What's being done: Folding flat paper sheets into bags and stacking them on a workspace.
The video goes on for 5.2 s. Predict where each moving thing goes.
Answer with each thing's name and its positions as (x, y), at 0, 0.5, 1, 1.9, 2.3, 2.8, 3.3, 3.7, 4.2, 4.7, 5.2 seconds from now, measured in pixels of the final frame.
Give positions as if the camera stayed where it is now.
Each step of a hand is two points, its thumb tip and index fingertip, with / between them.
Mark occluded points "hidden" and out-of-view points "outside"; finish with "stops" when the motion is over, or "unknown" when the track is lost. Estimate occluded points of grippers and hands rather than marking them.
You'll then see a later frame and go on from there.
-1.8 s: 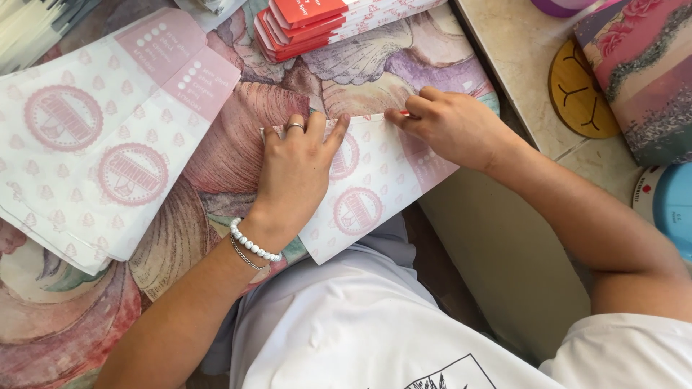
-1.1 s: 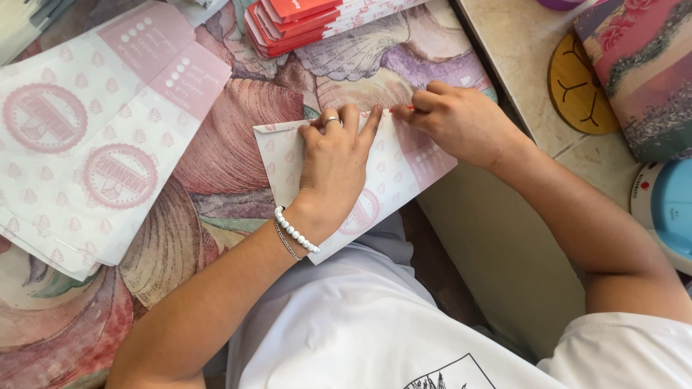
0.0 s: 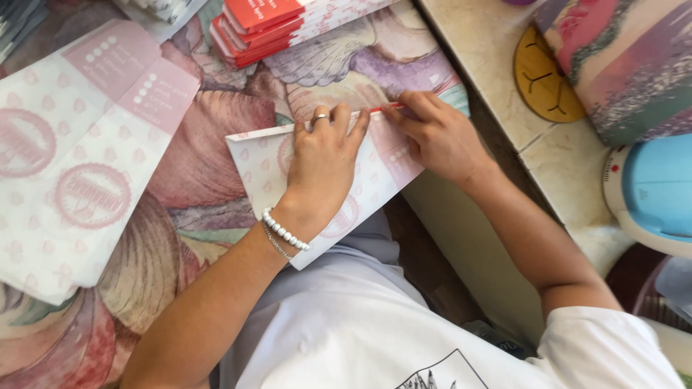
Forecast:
red and white printed paper wrapper: (330, 173) (333, 174) (326, 177) (329, 176) (332, 174) (335, 174) (334, 91) (319, 114) (321, 122) (311, 124) (330, 133)
left hand: (339, 144)/(365, 113) (288, 155)/(294, 127) (300, 164)/(291, 123) (303, 162)/(310, 123) (332, 145)/(334, 118) (342, 130)/(345, 115) (274, 100)/(269, 94) (239, 208)/(219, 98) (227, 148)/(229, 139) (223, 148)/(227, 140) (257, 196)/(264, 190)
right hand: (404, 121)/(383, 110) (408, 127)/(379, 108) (406, 131)/(362, 110) (409, 137)/(369, 108) (413, 134)/(367, 109) (449, 104)/(463, 46) (387, 135)/(402, 30) (369, 104)/(369, 76) (306, 101)/(299, 86) (289, 222)/(275, 216) (296, 224)/(277, 218)

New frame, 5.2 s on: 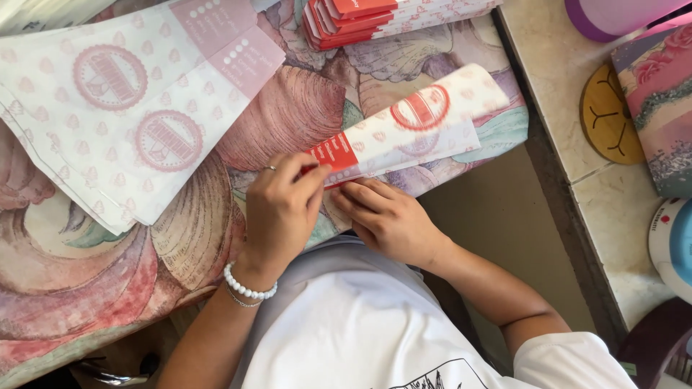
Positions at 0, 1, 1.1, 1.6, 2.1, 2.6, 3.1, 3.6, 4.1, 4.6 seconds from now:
left hand: (319, 174)/(327, 170) (327, 186)/(331, 182) (325, 185)/(331, 182) (317, 188)/(327, 183) (326, 188)/(331, 186) (323, 187)/(335, 181) (316, 184)/(327, 176) (318, 182)/(327, 171) stops
right hand: (350, 208)/(333, 199) (358, 175)/(353, 175) (362, 174)/(357, 175) (377, 172)/(371, 172) (362, 175)/(356, 175) (382, 174)/(377, 170) (406, 171)/(398, 165) (369, 176)/(363, 178) (393, 171)/(384, 169) (424, 163)/(416, 161)

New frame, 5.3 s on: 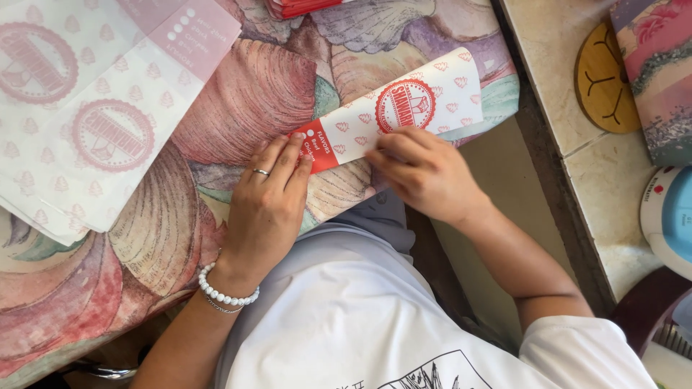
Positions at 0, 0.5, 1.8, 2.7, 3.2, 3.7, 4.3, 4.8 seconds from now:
left hand: (306, 172)/(309, 159) (309, 173)/(315, 165) (307, 176)/(317, 162) (304, 184)/(346, 160) (316, 179)/(343, 164) (330, 166)/(346, 159) (331, 159)/(342, 154) (336, 157)/(345, 148)
right hand: (379, 158)/(374, 157) (373, 157)/(367, 155) (333, 130)/(325, 125) (423, 140)/(410, 136) (445, 133)/(432, 132) (431, 136)/(421, 134) (439, 138)/(428, 132) (375, 121)/(354, 104)

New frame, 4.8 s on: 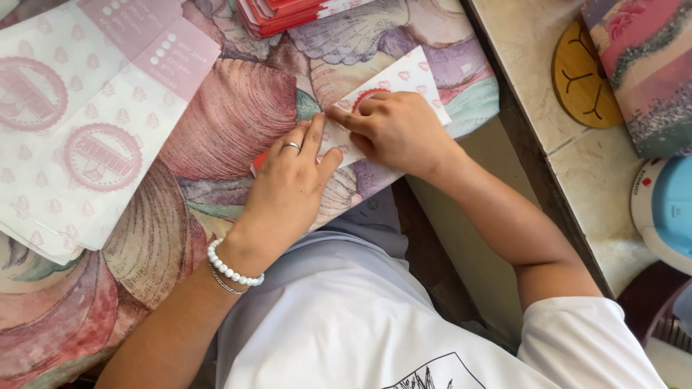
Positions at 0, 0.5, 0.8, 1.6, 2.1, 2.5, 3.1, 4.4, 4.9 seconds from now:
red and white printed paper wrapper: (355, 123) (359, 122) (359, 123) (353, 121) (360, 123) (361, 125) (370, 129) outside outside
left hand: (321, 165)/(329, 156) (312, 170)/(336, 153) (320, 172)/(360, 150) (330, 177)/(362, 152) (293, 176)/(324, 147) (282, 185)/(287, 149) (325, 189)/(310, 129) (123, 214)/(4, 178) (119, 234)/(58, 204)
right hand: (357, 127)/(335, 112) (420, 63)/(397, 64) (416, 91)/(406, 72) (377, 133)/(344, 102) (448, 76)/(406, 57) (442, 71)/(407, 61) (440, 57)/(450, 56) (152, 174)/(116, 144) (120, 121)/(122, 116)

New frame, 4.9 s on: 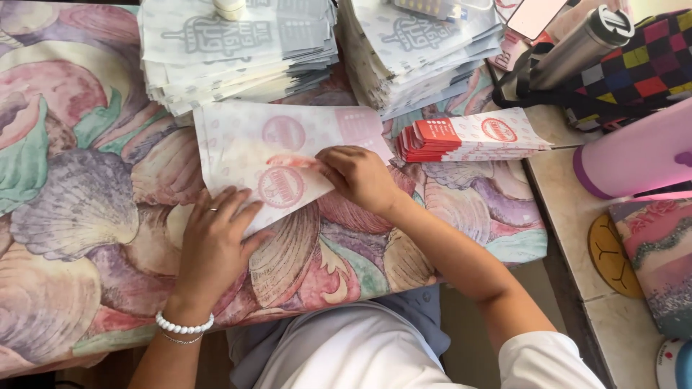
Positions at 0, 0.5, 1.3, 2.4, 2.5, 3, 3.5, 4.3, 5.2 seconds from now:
red and white printed paper wrapper: (283, 162) (278, 170) (283, 163) (532, 145) (529, 156) (427, 236) (450, 214) (453, 204) (452, 201)
left hand: (277, 234)/(256, 201) (265, 214)/(264, 209) (272, 217)/(266, 201) (313, 204)/(297, 167) (338, 220)/(342, 188) (403, 209)/(397, 203) (412, 204)/(404, 194) (401, 195)/(402, 196) (403, 195)/(404, 195)
right hand: (319, 169)/(318, 167) (321, 176)/(323, 167) (323, 164)/(324, 161) (538, 198)/(532, 193) (533, 219)/(535, 207) (445, 271)/(481, 235) (506, 233)/(545, 200) (503, 226)/(544, 203) (493, 232)/(523, 205)

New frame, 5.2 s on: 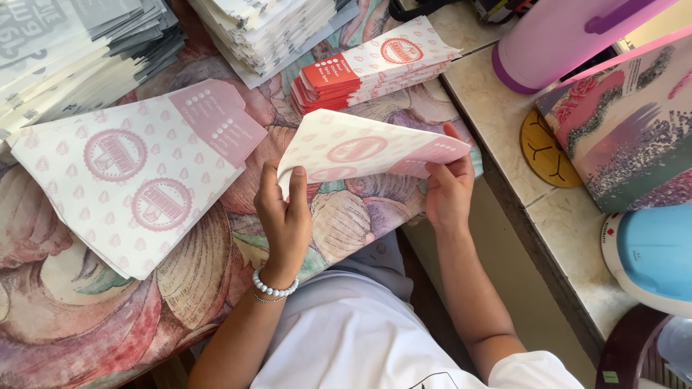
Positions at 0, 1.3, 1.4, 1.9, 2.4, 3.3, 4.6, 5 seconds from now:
red and white printed paper wrapper: (368, 151) (355, 159) (359, 187) (360, 203) stops
left hand: (297, 169)/(302, 166) (296, 184)/(298, 176) (299, 208)/(288, 184) (292, 160)/(297, 164) (286, 165)/(293, 166) (287, 172)/(290, 179) (306, 191)/(309, 163) (303, 193)/(311, 162)
right hand: (428, 167)/(450, 129) (395, 129)/(395, 132) (399, 139)/(399, 144) (340, 153)/(333, 149) (344, 153)/(344, 159) (340, 166)/(322, 167) (402, 135)/(389, 138) (398, 149)/(383, 147)

